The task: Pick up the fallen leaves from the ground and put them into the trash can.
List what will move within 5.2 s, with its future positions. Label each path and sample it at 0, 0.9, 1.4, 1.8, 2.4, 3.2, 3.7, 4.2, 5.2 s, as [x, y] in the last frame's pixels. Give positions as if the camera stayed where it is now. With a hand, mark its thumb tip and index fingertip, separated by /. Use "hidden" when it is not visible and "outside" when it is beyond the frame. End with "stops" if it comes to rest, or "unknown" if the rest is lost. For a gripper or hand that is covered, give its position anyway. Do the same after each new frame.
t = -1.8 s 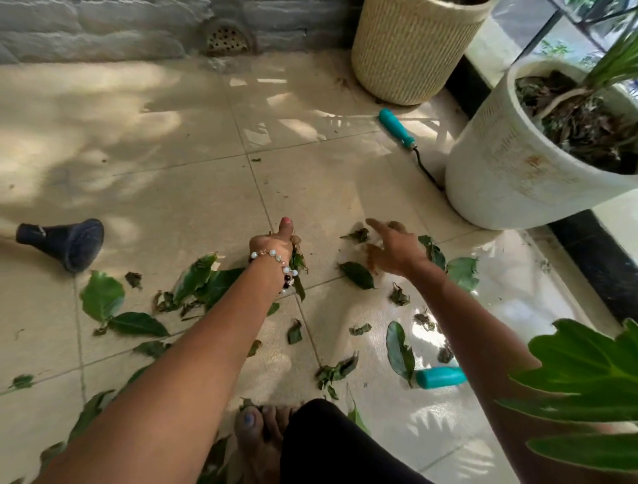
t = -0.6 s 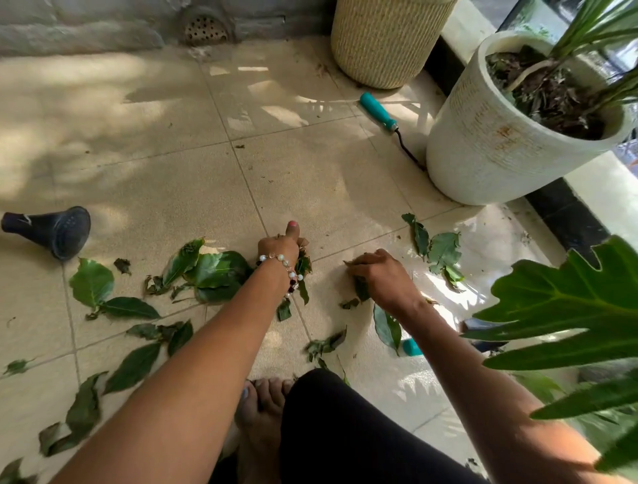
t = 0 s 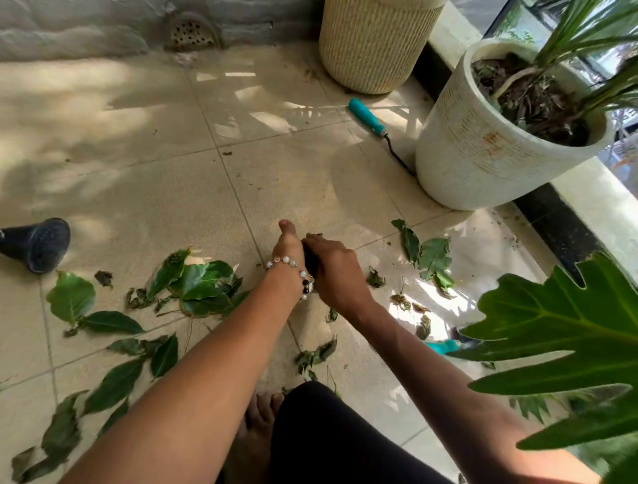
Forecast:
bunch of green leaves: [310, 261] [322, 259] [319, 269] [327, 285] [332, 279] [341, 269] [332, 277] [317, 276] [304, 288]
broad pale green leaf: [435, 255] [435, 255] [435, 255] [435, 255] [435, 255] [421, 241] [358, 229] hidden hidden
left hand: [292, 222]/[311, 246] [314, 215]/[323, 235] [310, 221]/[322, 240] [317, 235]/[330, 256] [325, 214]/[331, 249] [345, 222]/[346, 243] [335, 226]/[337, 245] [323, 223]/[315, 246] [309, 246]/[306, 256]
right hand: [310, 256]/[300, 252] [391, 243]/[388, 239] [370, 259]/[365, 246] [378, 282]/[367, 276] [335, 252]/[317, 241] [404, 265]/[405, 251] [365, 248]/[360, 241] [341, 267]/[314, 260] [377, 293]/[367, 292]

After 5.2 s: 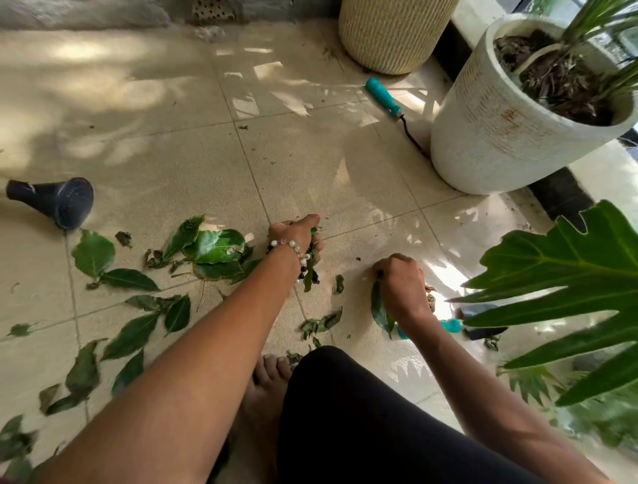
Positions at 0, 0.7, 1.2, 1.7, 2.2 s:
bunch of green leaves: [312, 259] [300, 262] [314, 247] [270, 228] [168, 219]
long dark green leaf: [380, 305] [347, 261] [317, 221] hidden hidden
left hand: [319, 218]/[316, 229] [310, 221]/[305, 230] [312, 196]/[328, 227] [253, 187]/[273, 210] [156, 189]/[165, 209]
right hand: [383, 269]/[374, 268] [340, 287]/[329, 274] [323, 197]/[327, 188] [263, 206]/[265, 198] [212, 242]/[219, 205]

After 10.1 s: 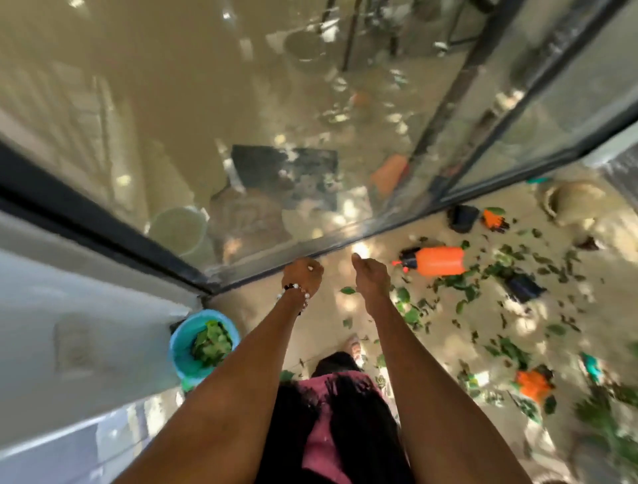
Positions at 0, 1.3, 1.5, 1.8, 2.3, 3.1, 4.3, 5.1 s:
left hand: [321, 269]/[322, 276] [632, 232]/[622, 231] outside outside outside [629, 224]/[622, 223] [564, 242]/[565, 243] [576, 243]/[576, 256]
right hand: [353, 254]/[353, 275] outside outside outside outside outside [564, 258]/[568, 250] [571, 257]/[571, 255]

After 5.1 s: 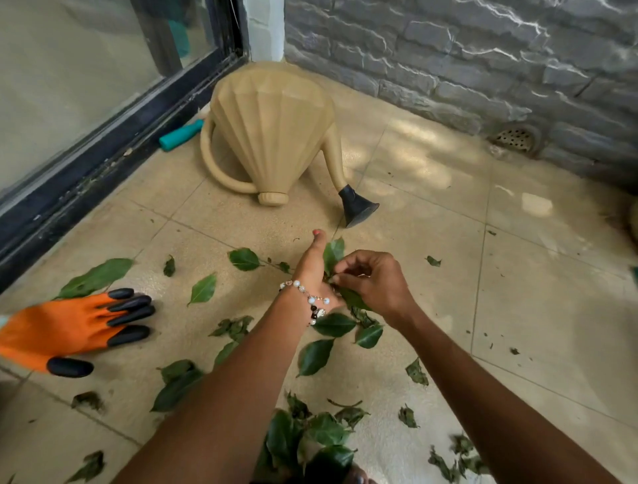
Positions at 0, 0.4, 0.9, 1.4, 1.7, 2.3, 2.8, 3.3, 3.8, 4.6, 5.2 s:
bunch of green and dry leaves: [335, 261] [355, 287] [348, 279] [351, 282] [375, 304] [376, 308] [398, 327] [398, 333] [351, 313] [311, 309] [317, 312]
left hand: [326, 231]/[351, 256] [355, 272]/[368, 277] [339, 269]/[351, 278] [343, 272]/[352, 277] [367, 284]/[375, 297] [378, 287]/[378, 306] [398, 305]/[397, 320] [399, 314]/[400, 330] [357, 276]/[359, 293] [306, 276]/[304, 293] [310, 278]/[320, 303]
right hand: [338, 279]/[335, 272] [365, 271]/[356, 258] [415, 297]/[405, 287] [425, 288]/[414, 280] [390, 299]/[388, 286] [420, 344]/[424, 320] [442, 378]/[431, 368] [441, 364]/[438, 351] [355, 314]/[354, 280] [336, 347]/[325, 302] [357, 303]/[355, 295]

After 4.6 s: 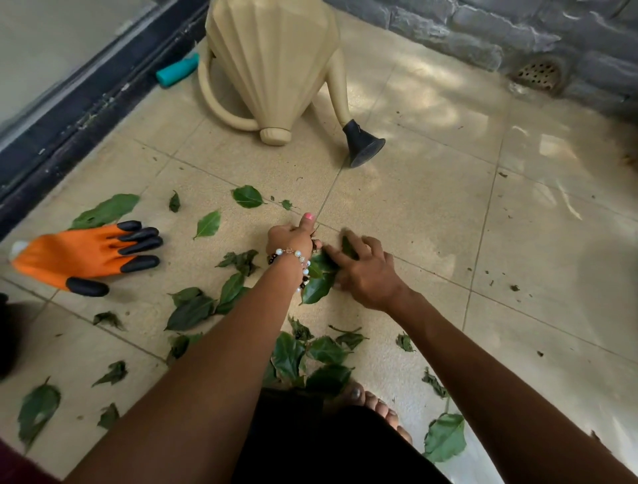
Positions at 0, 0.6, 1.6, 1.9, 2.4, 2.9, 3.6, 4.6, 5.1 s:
bunch of green and dry leaves: [314, 245] [319, 246] [277, 238] [259, 232] [286, 245] [279, 240] [235, 249] [218, 233] [188, 248]
left hand: [309, 211]/[307, 231] [312, 212]/[322, 238] [271, 224]/[270, 227] [260, 217]/[260, 222] [291, 184]/[301, 219] [280, 214]/[281, 228] [228, 208]/[230, 218] [193, 178]/[208, 219] [169, 211]/[186, 220]
right hand: [338, 280]/[327, 238] [358, 233]/[357, 225] [320, 302]/[310, 285] [302, 269]/[303, 258] [307, 227]/[306, 219] [334, 233]/[327, 222] [283, 204]/[274, 201] [212, 209]/[209, 221] [245, 216]/[230, 202]

